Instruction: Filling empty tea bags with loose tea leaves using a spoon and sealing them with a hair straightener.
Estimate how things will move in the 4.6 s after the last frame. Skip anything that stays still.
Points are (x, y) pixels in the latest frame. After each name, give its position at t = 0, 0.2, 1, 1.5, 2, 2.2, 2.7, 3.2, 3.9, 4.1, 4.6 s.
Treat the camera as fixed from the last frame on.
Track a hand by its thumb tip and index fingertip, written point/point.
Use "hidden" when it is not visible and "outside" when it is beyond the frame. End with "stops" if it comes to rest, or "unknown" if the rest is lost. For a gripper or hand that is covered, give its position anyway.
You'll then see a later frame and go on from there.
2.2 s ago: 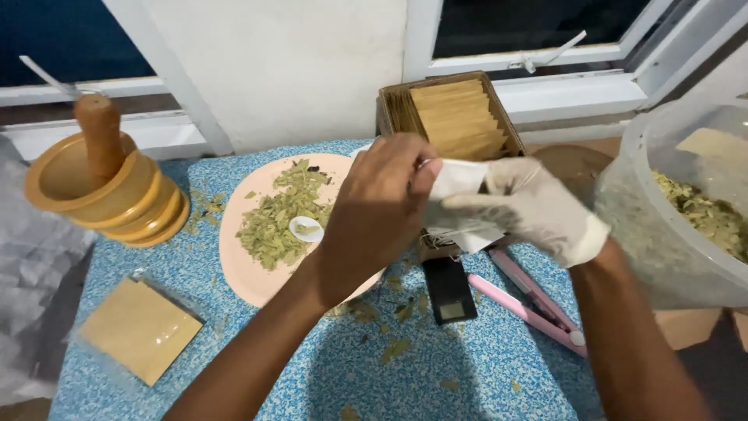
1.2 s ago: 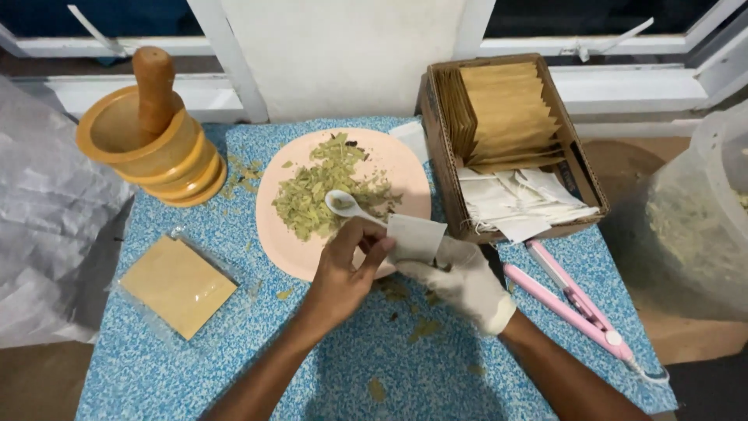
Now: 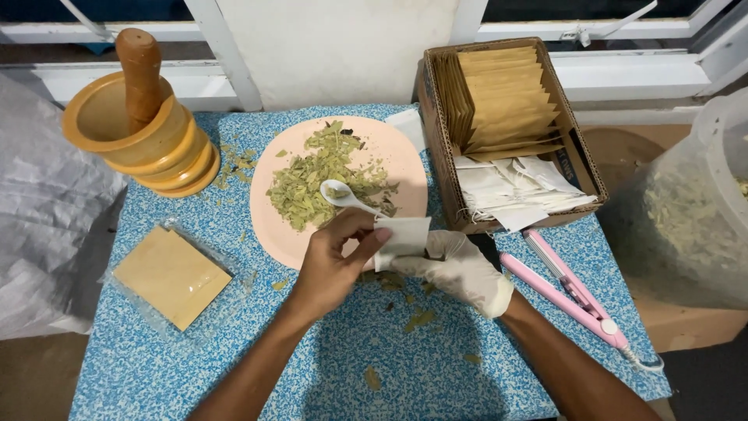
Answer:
left hand: (387, 234)/(383, 236) (392, 238)/(380, 241) (389, 248)/(388, 240) (395, 250)/(390, 229) (392, 235)/(383, 243) (394, 246)/(387, 230) (389, 239)/(383, 230) (382, 235)/(383, 232) (387, 237)/(391, 232) (387, 239)/(391, 234) (392, 243)/(392, 237)
right hand: (380, 260)/(388, 247) (379, 260)/(387, 247) (378, 259)/(382, 242) (376, 257)/(378, 239) (376, 257)/(375, 239) (378, 257)/(375, 238) (373, 257)/(369, 238) (390, 262)/(383, 243) (401, 239)/(398, 234) (398, 239)/(396, 236) (399, 239)/(398, 230)

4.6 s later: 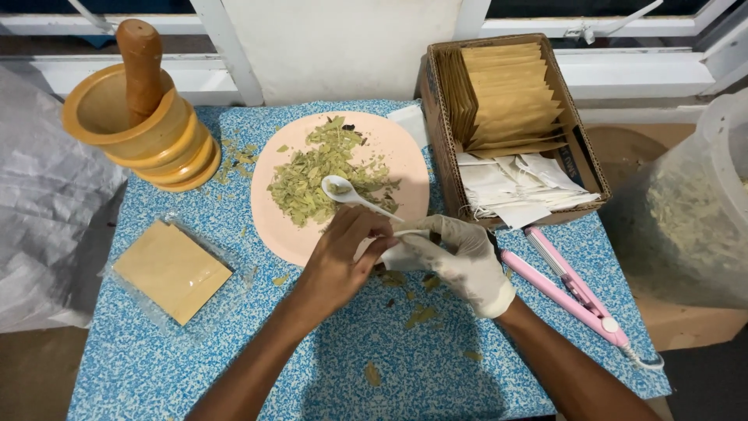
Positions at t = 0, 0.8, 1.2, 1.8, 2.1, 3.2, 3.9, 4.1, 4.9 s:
white tea bag: (399, 250) (401, 249) (401, 248) (410, 247) (420, 249) (403, 245) (395, 245) (410, 246) (406, 229)
left hand: (393, 241)/(392, 234) (387, 237)/(392, 220) (393, 239)/(394, 228) (391, 241)/(398, 237) (397, 257)/(406, 253) (397, 244)/(395, 239) (404, 246)/(399, 244) (403, 243)/(401, 241) (390, 237)/(388, 228)
right hand: (400, 236)/(399, 227) (391, 239)/(390, 222) (392, 245)/(393, 228) (414, 226)/(410, 215) (413, 227)/(415, 216) (401, 240)/(410, 215) (397, 239)/(400, 228) (414, 248)/(429, 224) (554, 301)/(578, 261)

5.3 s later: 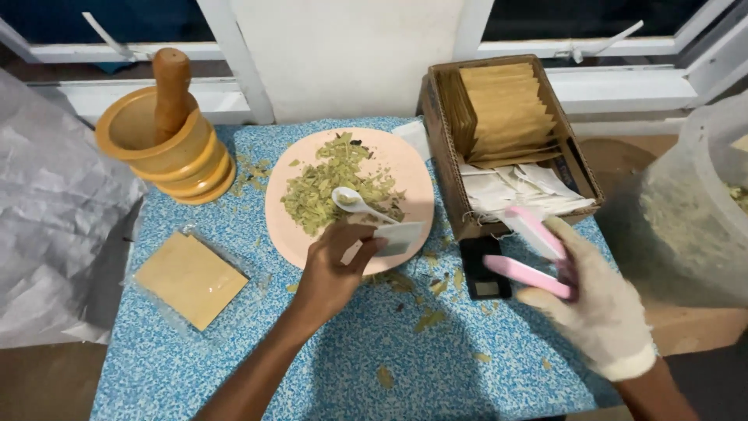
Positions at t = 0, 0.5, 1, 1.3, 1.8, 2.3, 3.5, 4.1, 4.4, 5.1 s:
white tea bag: (395, 239) (395, 247) (406, 250) (408, 251) (406, 250) (406, 249) hidden hidden hidden hidden
pink hair straightener: (540, 260) (430, 230) (438, 245) (432, 249) stops
left hand: (377, 245)/(378, 233) (382, 255)/(385, 238) (385, 261)/(389, 252) (385, 261)/(389, 247) (385, 266)/(391, 250) (387, 257)/(384, 252) stops
right hand: (521, 298)/(546, 218) (413, 266)/(406, 197) (427, 275)/(437, 206) (410, 282)/(421, 209) (410, 279)/(434, 226) (419, 274)/(427, 231) (424, 268)/(434, 237) (424, 268)/(435, 244) (425, 269)/(437, 246) (448, 272)/(433, 239)

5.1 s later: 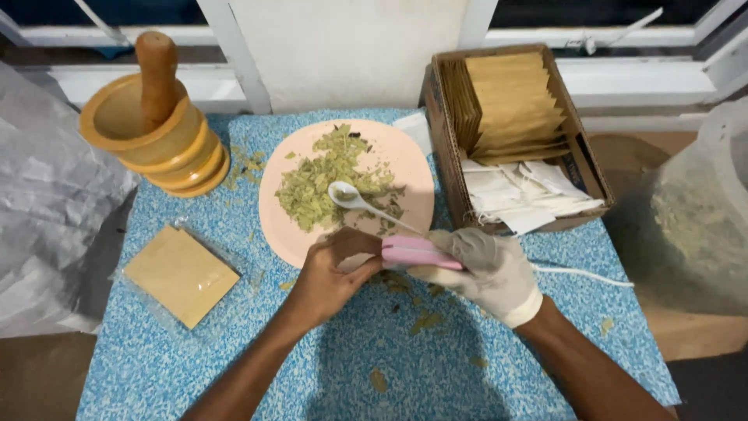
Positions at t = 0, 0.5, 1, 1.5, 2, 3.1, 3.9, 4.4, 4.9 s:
right hand: (446, 276)/(432, 240) (418, 273)/(433, 245) (429, 275)/(439, 247) (425, 270)/(437, 242) stops

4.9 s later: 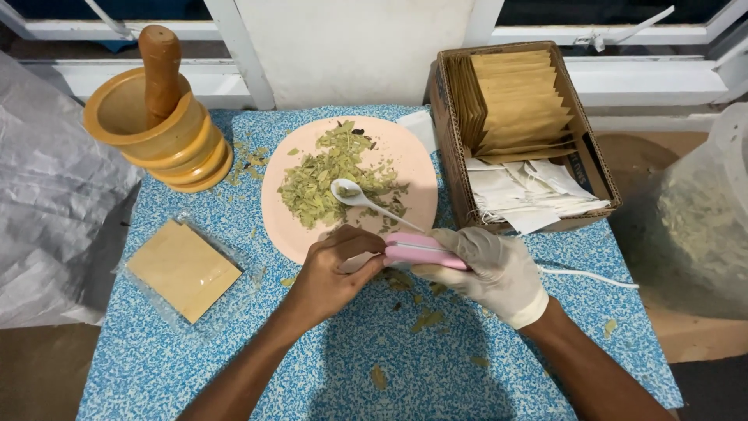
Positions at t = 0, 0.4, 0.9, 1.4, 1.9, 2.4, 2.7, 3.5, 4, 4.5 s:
pink hair straightener: (432, 250) (432, 251) (432, 253) (431, 252) (431, 251) (523, 303) (563, 292) (578, 299) stops
left hand: (384, 255)/(388, 248) (389, 260)/(385, 234) (389, 255)/(386, 252) (388, 254)/(386, 250) (388, 254)/(389, 248) (383, 254)/(383, 241) (384, 257)/(383, 243) (381, 250)/(380, 242) (384, 249)/(379, 242) (404, 270)/(373, 231)
right hand: (424, 269)/(433, 241) (423, 269)/(434, 241) (420, 270)/(434, 237) (418, 272)/(432, 239) (423, 280)/(433, 236) (505, 338)/(516, 258) (538, 314)/(539, 258) (512, 301)/(519, 255) (396, 257)/(400, 233) (415, 246)/(416, 241)

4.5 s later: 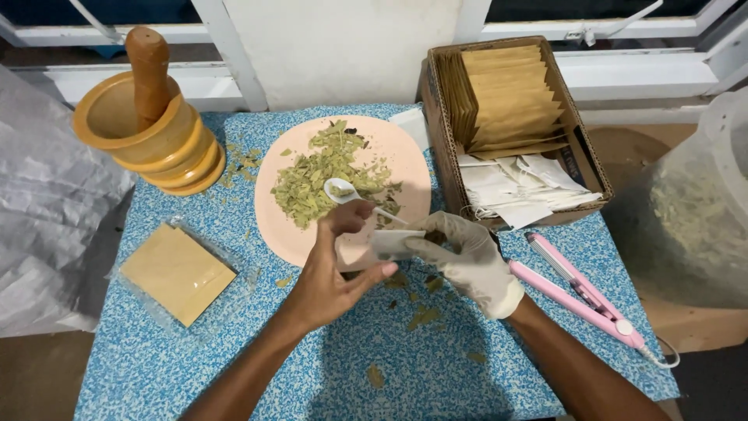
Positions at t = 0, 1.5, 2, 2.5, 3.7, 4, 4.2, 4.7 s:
white tea bag: (395, 243) (384, 248) (305, 212) (252, 195) (251, 194) (252, 192) (252, 193) (255, 198)
left hand: (397, 266)/(365, 229) (389, 264)/(385, 261) (321, 215)/(316, 221) (266, 196)/(264, 203) (264, 197)/(263, 203) stops
right hand: (408, 242)/(409, 238) (400, 252)/(398, 240) (363, 259)/(363, 244) (265, 308)/(242, 290) (230, 277)/(224, 270) (231, 273)/(228, 269) (231, 273)/(232, 272) (227, 273)/(235, 278)

